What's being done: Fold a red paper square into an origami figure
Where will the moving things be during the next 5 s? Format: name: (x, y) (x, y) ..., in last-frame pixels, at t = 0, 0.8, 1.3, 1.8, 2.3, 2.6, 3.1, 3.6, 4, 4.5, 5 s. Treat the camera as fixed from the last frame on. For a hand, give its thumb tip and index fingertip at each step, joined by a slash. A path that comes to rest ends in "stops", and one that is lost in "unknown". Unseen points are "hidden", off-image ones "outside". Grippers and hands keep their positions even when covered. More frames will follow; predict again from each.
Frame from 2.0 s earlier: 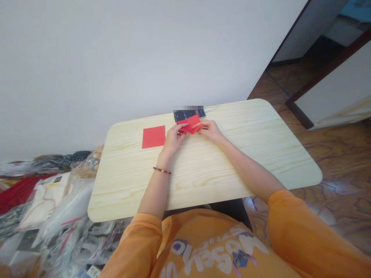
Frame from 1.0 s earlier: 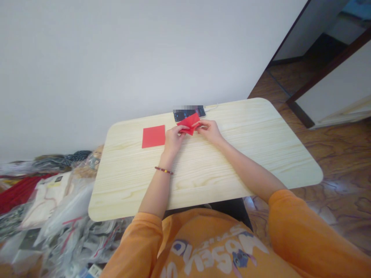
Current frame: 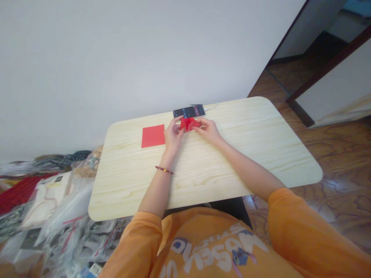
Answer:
red folded origami paper: (190, 124) (190, 127) (191, 130) (189, 126) (189, 126) (190, 128) (191, 130) (193, 134) (193, 134) (193, 135) (191, 131)
left hand: (186, 129)/(183, 116) (189, 125)/(187, 122) (192, 128)/(189, 124) (188, 124)/(184, 125) (190, 126)/(188, 124) (192, 128)/(189, 125) (190, 127)/(189, 125) (190, 126)/(189, 127) (191, 127)/(190, 128) (192, 126)/(188, 127) (191, 125)/(187, 120)

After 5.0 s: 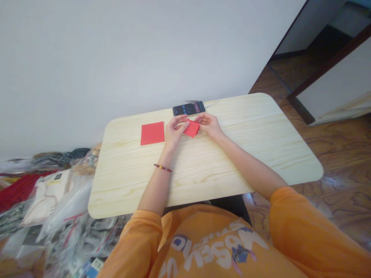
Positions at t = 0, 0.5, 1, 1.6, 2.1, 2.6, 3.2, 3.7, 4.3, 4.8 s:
red folded origami paper: (191, 128) (189, 126) (192, 124) (194, 126) (193, 125) (192, 127) (191, 126) (188, 124) (185, 122) (185, 122)
left hand: (191, 122)/(187, 117) (187, 121)/(184, 120) (194, 127)/(190, 123) (193, 126)/(191, 123) (193, 125)/(191, 119) (193, 124)/(191, 122) (189, 122)/(186, 121) stops

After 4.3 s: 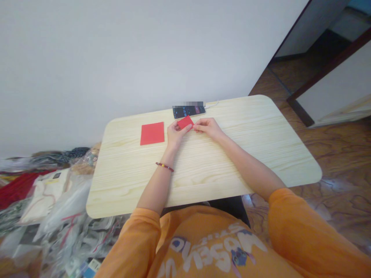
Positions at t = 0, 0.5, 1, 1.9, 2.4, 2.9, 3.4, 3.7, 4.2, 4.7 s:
red folded origami paper: (185, 123) (185, 123) (186, 124) (187, 125) (187, 125) (185, 123) (188, 121) (190, 120) (192, 121) (193, 122)
left hand: (193, 125)/(186, 120) (192, 125)/(185, 120) (187, 122)/(180, 119) (185, 122)/(178, 119) (181, 119)/(177, 117) (191, 125)/(185, 121) (191, 127)/(183, 118) (192, 126)/(183, 115) (194, 126)/(186, 119) (193, 125)/(186, 119)

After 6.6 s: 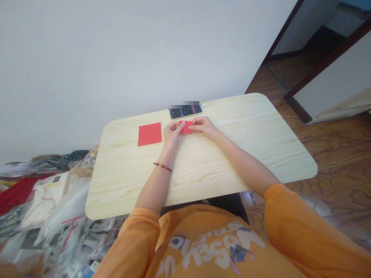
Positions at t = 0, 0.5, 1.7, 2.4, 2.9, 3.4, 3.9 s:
red folded origami paper: (186, 127) (187, 127) (188, 120) (189, 126) stops
right hand: (187, 128)/(193, 128) (189, 122)/(191, 126) (194, 114)/(193, 120) (191, 124)/(188, 121) (190, 124)/(193, 118) (191, 123)/(195, 116) (191, 125)/(191, 119)

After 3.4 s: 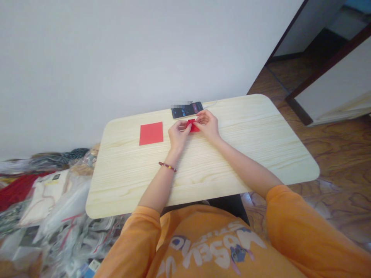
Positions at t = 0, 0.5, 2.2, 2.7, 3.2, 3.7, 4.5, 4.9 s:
right hand: (193, 123)/(197, 116) (193, 125)/(193, 119) (192, 122)/(194, 122) (192, 124)/(195, 118) (193, 126)/(196, 121) (190, 124)/(192, 121) (192, 129)/(194, 125) (192, 131)/(194, 127)

